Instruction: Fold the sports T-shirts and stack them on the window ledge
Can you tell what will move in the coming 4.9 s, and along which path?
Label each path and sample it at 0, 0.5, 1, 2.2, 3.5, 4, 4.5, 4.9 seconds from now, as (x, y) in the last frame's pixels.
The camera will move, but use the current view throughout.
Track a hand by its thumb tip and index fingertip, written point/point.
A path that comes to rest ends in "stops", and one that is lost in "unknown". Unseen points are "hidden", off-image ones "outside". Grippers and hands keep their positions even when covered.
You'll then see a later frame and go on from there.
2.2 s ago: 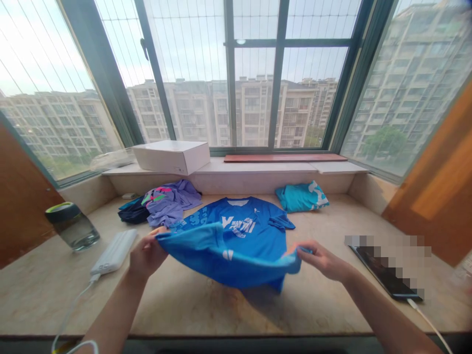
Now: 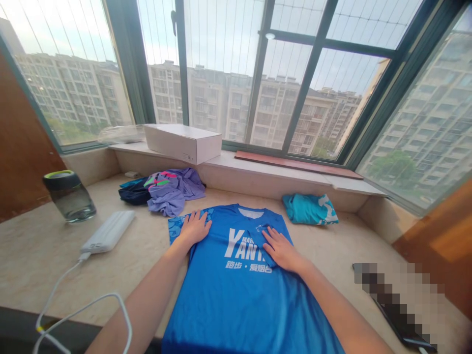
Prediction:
blue Yantai marathon T-shirt: (243, 275) (245, 278) (246, 276) (246, 280) (248, 272) (248, 269) (250, 264) (251, 259)
left hand: (210, 222)/(206, 213) (212, 223)/(206, 213) (206, 220)/(204, 214) (185, 212)/(187, 210) (250, 232)/(252, 219) (222, 212)/(221, 203) (221, 210)/(222, 207) (222, 200)/(221, 204)
right hand: (264, 245)/(263, 232) (273, 226)/(270, 219) unknown

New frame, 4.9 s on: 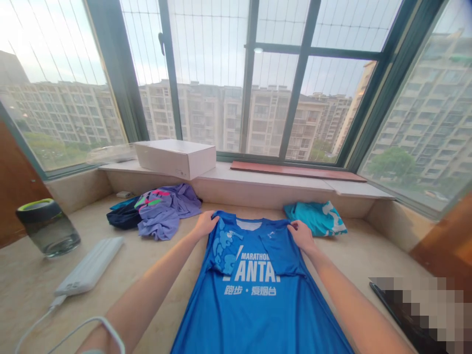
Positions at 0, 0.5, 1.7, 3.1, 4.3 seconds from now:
blue Yantai marathon T-shirt: (254, 283) (249, 280) (252, 324) (252, 274) (245, 280)
left hand: (219, 216)/(218, 221) (213, 202)/(214, 202) (222, 301)/(236, 284) (215, 204)/(218, 203) (208, 317)/(216, 305)
right hand: (290, 225)/(289, 226) (297, 213)/(298, 209) (283, 315)/(272, 282) (295, 212)/(292, 212) (293, 268)/(288, 258)

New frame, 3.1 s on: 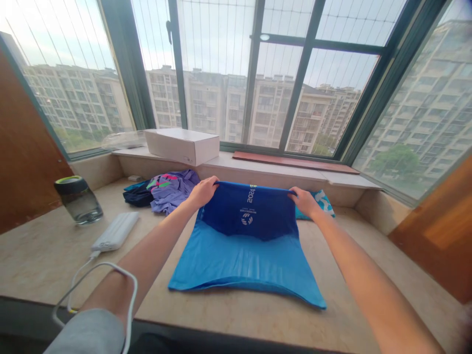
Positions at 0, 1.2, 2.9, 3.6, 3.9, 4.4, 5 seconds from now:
blue Yantai marathon T-shirt: (248, 244) (242, 247) (265, 287) (259, 260) (257, 251) (260, 254) (261, 255)
left hand: (218, 186)/(221, 185) (213, 268)/(218, 262) unknown
right hand: (288, 196)/(285, 196) (283, 241)/(280, 234) (302, 299)/(290, 292) (263, 265)/(256, 252) (252, 284)/(243, 264) (233, 275)/(228, 260) (232, 279)/(225, 276)

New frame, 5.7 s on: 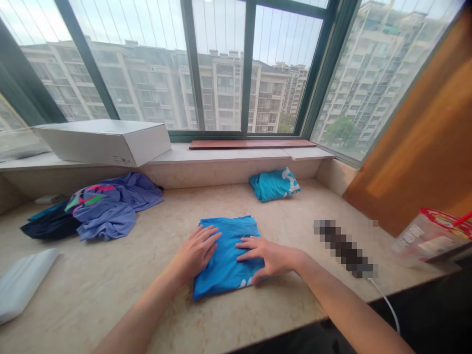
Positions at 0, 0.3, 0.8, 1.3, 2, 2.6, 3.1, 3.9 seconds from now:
blue Yantai marathon T-shirt: (227, 256) (230, 250) (236, 242) (232, 239) (224, 245) (227, 249) (209, 252) (212, 259)
left hand: (214, 243)/(221, 234) (219, 254)/(229, 247) (218, 281)/(230, 242) (215, 236)/(202, 253) (207, 237)/(204, 219) (216, 241)/(222, 230) (229, 242)/(229, 231) (215, 223)/(218, 216)
right hand: (250, 287)/(235, 263) (243, 263)/(238, 263) (250, 229)/(252, 240) (257, 276)/(243, 231) (247, 238)/(246, 224) (244, 243)/(240, 235) (236, 233)/(228, 235) (224, 250)/(217, 241)

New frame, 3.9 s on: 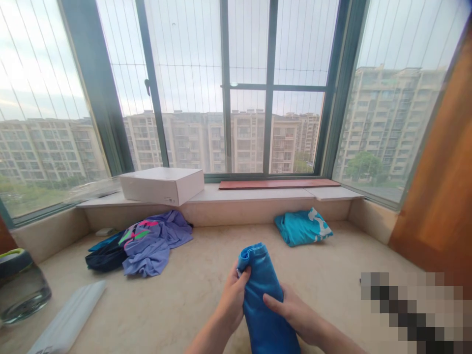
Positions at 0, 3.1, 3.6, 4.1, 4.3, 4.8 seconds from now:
blue Yantai marathon T-shirt: (264, 300) (322, 241) stops
purple printed T-shirt: (153, 241) (223, 268) (251, 254) (255, 241) (256, 252) (261, 260)
left hand: (252, 265)/(253, 257) (250, 304)/(254, 285) (269, 315)/(256, 260) (225, 242)/(226, 243) (250, 264)/(236, 228) (244, 230)/(243, 227)
right hand: (264, 298)/(253, 287) (261, 323)/(254, 286) (295, 237)/(286, 235) unknown

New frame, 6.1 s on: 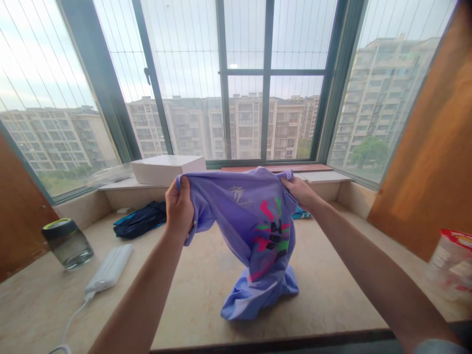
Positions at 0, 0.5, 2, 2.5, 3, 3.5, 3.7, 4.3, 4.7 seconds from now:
purple printed T-shirt: (258, 234) (212, 236) (240, 259) (233, 258) (230, 251) (231, 244) (230, 242) (231, 245) (233, 261)
left hand: (185, 175)/(190, 186) (102, 173)/(113, 188) (214, 228)/(217, 223) (214, 314)/(222, 306) (230, 300)/(234, 272) (235, 273)/(238, 274) (246, 284)/(248, 259) (211, 261)/(217, 254) (153, 275)/(168, 284)
right hand: (277, 178)/(278, 182) (309, 175)/(311, 178) (282, 213)/(282, 206) outside/(252, 336) (260, 236)/(257, 236) (246, 292)/(245, 269) (249, 265)/(249, 271) (277, 247)/(277, 255) (313, 259)/(308, 273)

